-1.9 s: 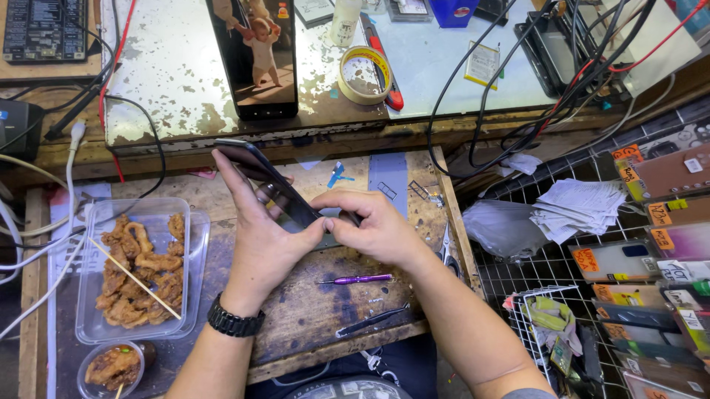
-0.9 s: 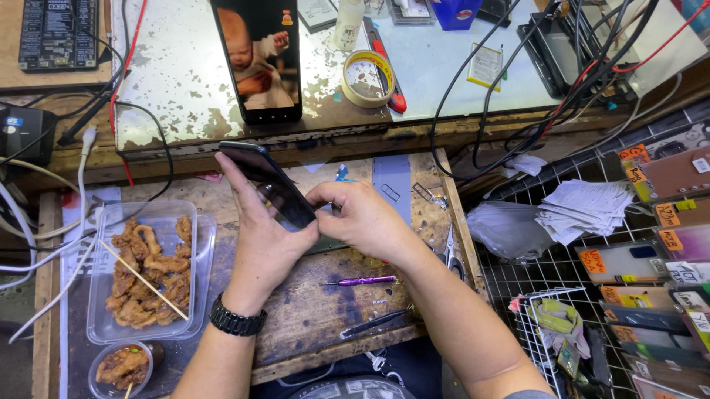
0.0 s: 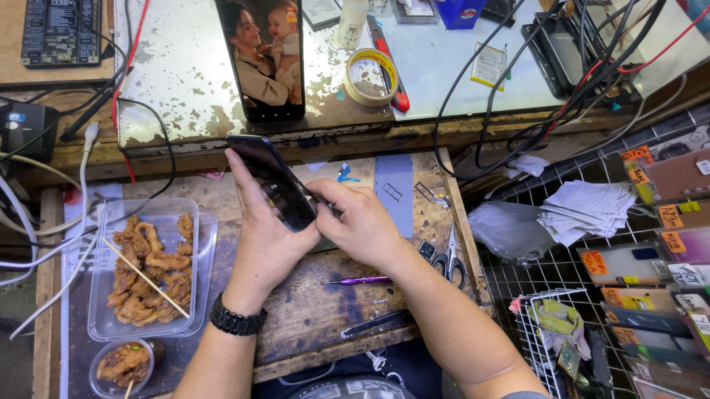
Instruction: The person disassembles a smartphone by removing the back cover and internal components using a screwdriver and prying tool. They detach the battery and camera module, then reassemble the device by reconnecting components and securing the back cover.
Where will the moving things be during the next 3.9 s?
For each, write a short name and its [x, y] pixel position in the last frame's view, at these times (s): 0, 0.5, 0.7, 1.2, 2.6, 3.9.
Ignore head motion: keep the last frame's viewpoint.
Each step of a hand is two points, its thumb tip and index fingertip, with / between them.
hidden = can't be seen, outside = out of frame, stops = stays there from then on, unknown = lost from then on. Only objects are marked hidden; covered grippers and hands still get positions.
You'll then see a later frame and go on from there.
smartphone body with battery: [273, 183] [281, 182] [292, 185] [300, 185] [320, 188] [323, 190]
silver metal prying tool: hidden hidden [355, 199] [357, 197] [375, 181] [378, 157]
left hand: [324, 215]/[219, 152] [318, 220]/[238, 149] [322, 228]/[250, 142] [321, 224]/[260, 143] [320, 235]/[284, 152] [320, 232]/[288, 152]
right hand: [321, 208]/[309, 188] [320, 212]/[314, 194] [327, 197]/[321, 160] [329, 199]/[328, 144] [353, 176]/[341, 152] [371, 180]/[325, 148]

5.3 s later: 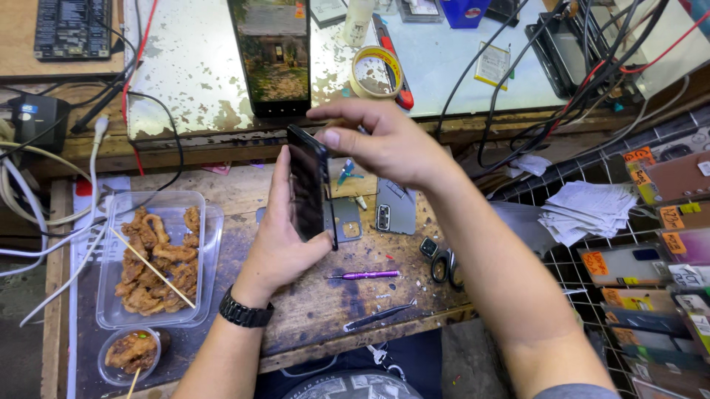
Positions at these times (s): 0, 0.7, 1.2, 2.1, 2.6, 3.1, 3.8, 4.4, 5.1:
smartphone body with battery: [311, 186] [286, 196] [288, 197] [282, 194] [281, 190] [279, 190] [279, 192] [289, 200] [288, 199]
silver metal prying tool: hidden hidden hidden hidden hidden hidden hidden [366, 206] [332, 179]
left hand: [328, 234]/[285, 148] [236, 168]/[298, 149] [243, 169]/[298, 158] [255, 180]/[285, 161] [252, 177]/[281, 150] [247, 176]/[285, 149] [246, 175]/[288, 150] [249, 175]/[297, 153] [249, 175]/[296, 153]
right hand: [322, 140]/[306, 114] [339, 171]/[334, 159] [326, 187]/[320, 168] [287, 240]/[292, 189] [295, 226]/[292, 202] [292, 224]/[289, 206] [307, 224]/[300, 199] [388, 163]/[390, 132] [344, 180]/[347, 162]

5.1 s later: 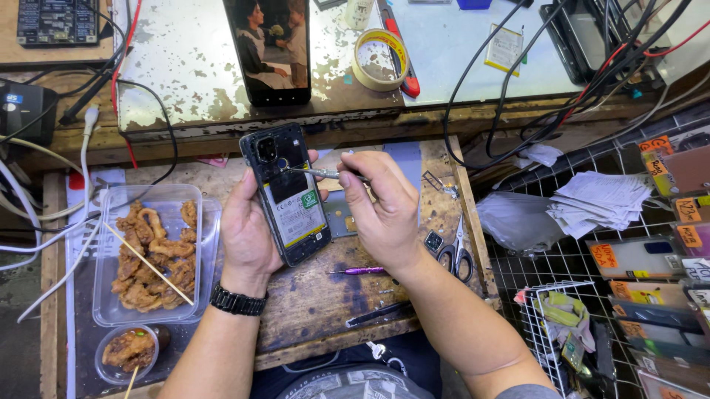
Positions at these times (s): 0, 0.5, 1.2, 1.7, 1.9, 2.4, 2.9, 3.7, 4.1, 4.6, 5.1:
smartphone body with battery: [285, 194] [284, 195] [282, 192] [282, 194] [282, 195] [284, 196] [281, 196] [284, 195] [274, 194] [241, 184] [225, 181]
black plastic phone midframe: [284, 186] [283, 187] [286, 187] [285, 188] [286, 189] [288, 191] [288, 191] [321, 179] [336, 176] [340, 188] [336, 207]
silver metal prying tool: [330, 174] [327, 173] [332, 173] [333, 175] [334, 173] [335, 174] [345, 166] [334, 177] [365, 161] [361, 169] [348, 184]
left hand: [244, 169]/[294, 147] [244, 170]/[292, 146] [255, 170]/[288, 149] [256, 172]/[288, 148] [257, 172]/[290, 146] [258, 170]/[294, 152] [254, 164]/[295, 151] [263, 169]/[294, 158] [235, 163]/[284, 149] [193, 165]/[241, 136] [171, 163]/[222, 131]
right hand: [342, 175]/[344, 156] [342, 173]/[343, 156] [338, 181]/[347, 156] [339, 181]/[343, 157] [342, 180]/[344, 158] [340, 181]/[344, 154] [361, 172]/[355, 156] [334, 192]/[331, 158] [366, 169]/[357, 143] [367, 172]/[355, 153] [361, 190]/[345, 174]

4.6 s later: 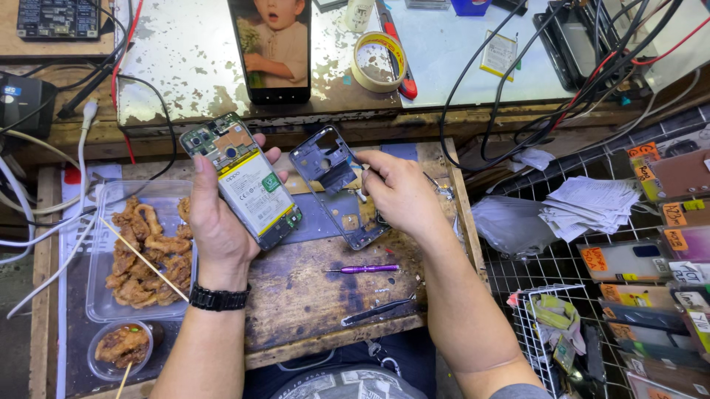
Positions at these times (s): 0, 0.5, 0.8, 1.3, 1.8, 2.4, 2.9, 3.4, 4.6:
smartphone body with battery: [242, 182] [225, 178] [219, 176] [219, 177] [222, 177] [224, 178] [224, 178] [228, 178] [250, 182]
black plastic phone midframe: [339, 187] [335, 207] [335, 208] [336, 208] [336, 208] [332, 205] [331, 205] [309, 186] [339, 235]
silver metal prying tool: [361, 168] [347, 183] [346, 184] [347, 187] [347, 185] hidden hidden hidden [374, 162]
left hand: [195, 161]/[242, 133] [172, 159]/[223, 128] [165, 159]/[214, 127] [164, 159]/[213, 125] [168, 159]/[219, 127] [170, 161]/[222, 129] [168, 160]/[221, 127] [168, 159]/[222, 127] [189, 162]/[254, 132]
right hand: [366, 172]/[355, 153] [360, 190]/[344, 174] [358, 192]/[342, 175] [357, 193]/[340, 178] [355, 195]/[353, 187] [343, 175]/[331, 165] [334, 175]/[339, 158] [302, 217]/[300, 196] [369, 161]/[370, 152]

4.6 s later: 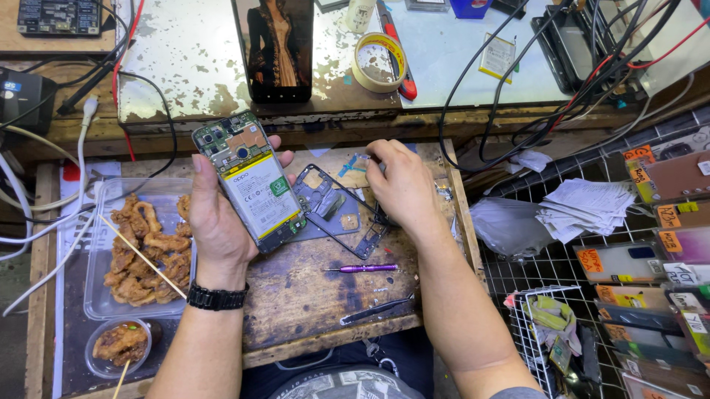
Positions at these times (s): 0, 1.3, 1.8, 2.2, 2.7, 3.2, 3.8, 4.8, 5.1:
smartphone body with battery: [251, 181] [284, 196] [290, 200] [291, 201] [295, 203] [295, 203] [296, 203] [299, 206] [292, 203]
silver metal prying tool: [375, 162] [324, 183] [327, 182] [327, 184] [330, 185] [328, 186] [331, 185] [340, 187] [331, 179]
left hand: [191, 161]/[256, 131] [233, 169]/[298, 153] [246, 172]/[305, 162] [249, 175]/[307, 166] [255, 178]/[310, 172] [255, 179]/[309, 171] [261, 182]/[311, 172] [259, 181]/[315, 174] [244, 176]/[308, 165]
right hand: [370, 162]/[371, 152] [318, 190]/[315, 171] [317, 188]/[318, 172] [317, 189]/[317, 173] [320, 190]/[321, 176] [319, 190]/[320, 177] [320, 190]/[321, 178] [324, 192]/[331, 188] [324, 190]/[322, 171]

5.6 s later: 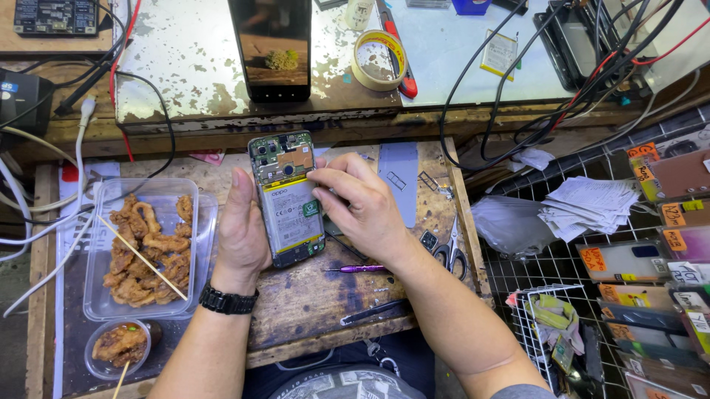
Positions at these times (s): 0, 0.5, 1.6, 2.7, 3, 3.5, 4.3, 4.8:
smartphone body with battery: [286, 198] [287, 197] [280, 193] [270, 195] stops
silver metal prying tool: hidden hidden [386, 166] [406, 182] stops
left hand: [233, 171]/[303, 157] [237, 172]/[301, 157] [219, 167]/[295, 146] [216, 171]/[279, 146] [223, 169]/[280, 145] [229, 167]/[290, 157] [217, 164]/[286, 156] [213, 165]/[283, 151]
right hand: [316, 192]/[312, 175] [315, 191]/[303, 169] [391, 170]/[383, 162] [300, 213]/[299, 199] [303, 196]/[305, 178] [316, 197]/[307, 190] [315, 190]/[314, 181] [311, 202]/[311, 194]

